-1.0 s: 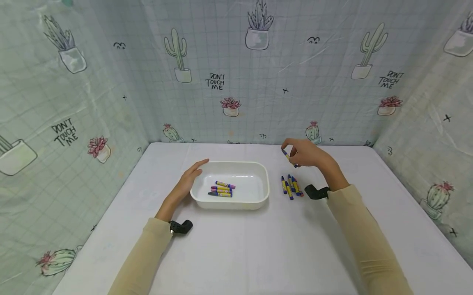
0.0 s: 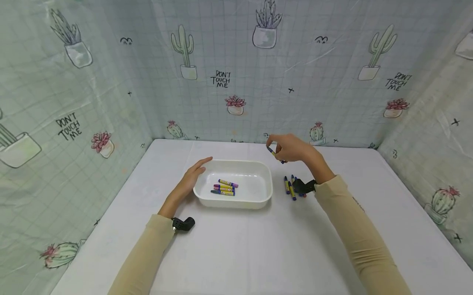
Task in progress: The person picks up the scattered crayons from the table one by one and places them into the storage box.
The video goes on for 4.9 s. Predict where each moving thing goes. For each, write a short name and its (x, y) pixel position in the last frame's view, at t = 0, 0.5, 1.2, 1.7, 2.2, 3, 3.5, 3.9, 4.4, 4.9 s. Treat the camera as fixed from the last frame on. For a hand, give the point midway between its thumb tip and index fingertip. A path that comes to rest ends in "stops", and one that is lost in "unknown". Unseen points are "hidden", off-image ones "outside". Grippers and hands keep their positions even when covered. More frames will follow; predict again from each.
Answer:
dark gray crayon with yellow wrapper: (276, 155) (274, 158) (267, 160) (266, 162) (265, 167) (254, 162) (247, 165) (238, 168) (232, 175) (230, 179)
right hand: (270, 152) (269, 156) (261, 157) (261, 160) (259, 164) (249, 161) (240, 164) (232, 168) (226, 175) (226, 180)

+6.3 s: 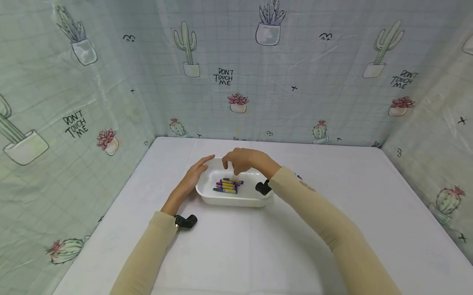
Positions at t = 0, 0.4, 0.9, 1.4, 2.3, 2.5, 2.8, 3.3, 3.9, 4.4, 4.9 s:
right hand: (229, 172) (243, 164) (276, 162) (295, 170) (299, 184) (300, 184) (302, 184) (302, 185) (302, 184) (301, 183) (302, 180)

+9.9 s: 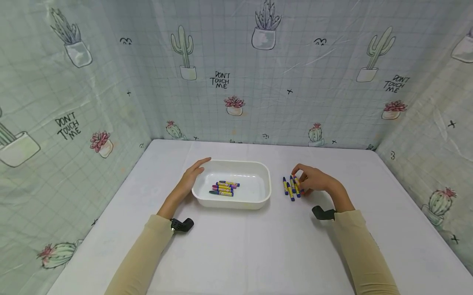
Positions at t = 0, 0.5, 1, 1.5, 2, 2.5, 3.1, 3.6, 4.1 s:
red crayon with yellow wrapper: (298, 184) (299, 181) (297, 171) (293, 159) (292, 151) (286, 140) (277, 131) (257, 128) (245, 134)
right hand: (293, 182) (294, 177) (292, 168) (287, 156) (285, 147) (280, 136) (270, 127) (251, 125) (236, 131)

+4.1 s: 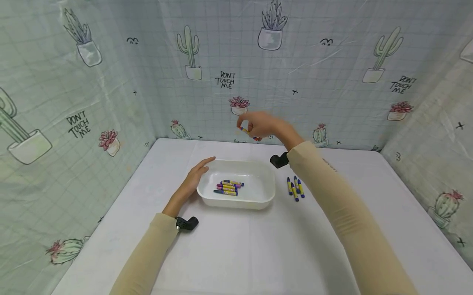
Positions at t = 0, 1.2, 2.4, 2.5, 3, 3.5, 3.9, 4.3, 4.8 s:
red crayon with yellow wrapper: (250, 134) (237, 163) (236, 174) (237, 175) (237, 177) stops
right hand: (242, 131) (231, 162) (231, 173) (231, 174) (231, 177) (233, 179) (233, 180) (234, 180) (238, 175)

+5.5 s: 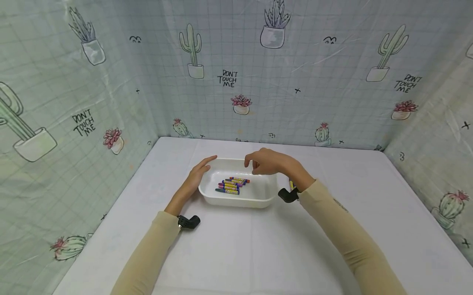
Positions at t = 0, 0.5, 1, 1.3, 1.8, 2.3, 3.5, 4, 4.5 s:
right hand: (247, 172) (255, 173) (267, 170) (281, 171) (300, 181) (300, 186) stops

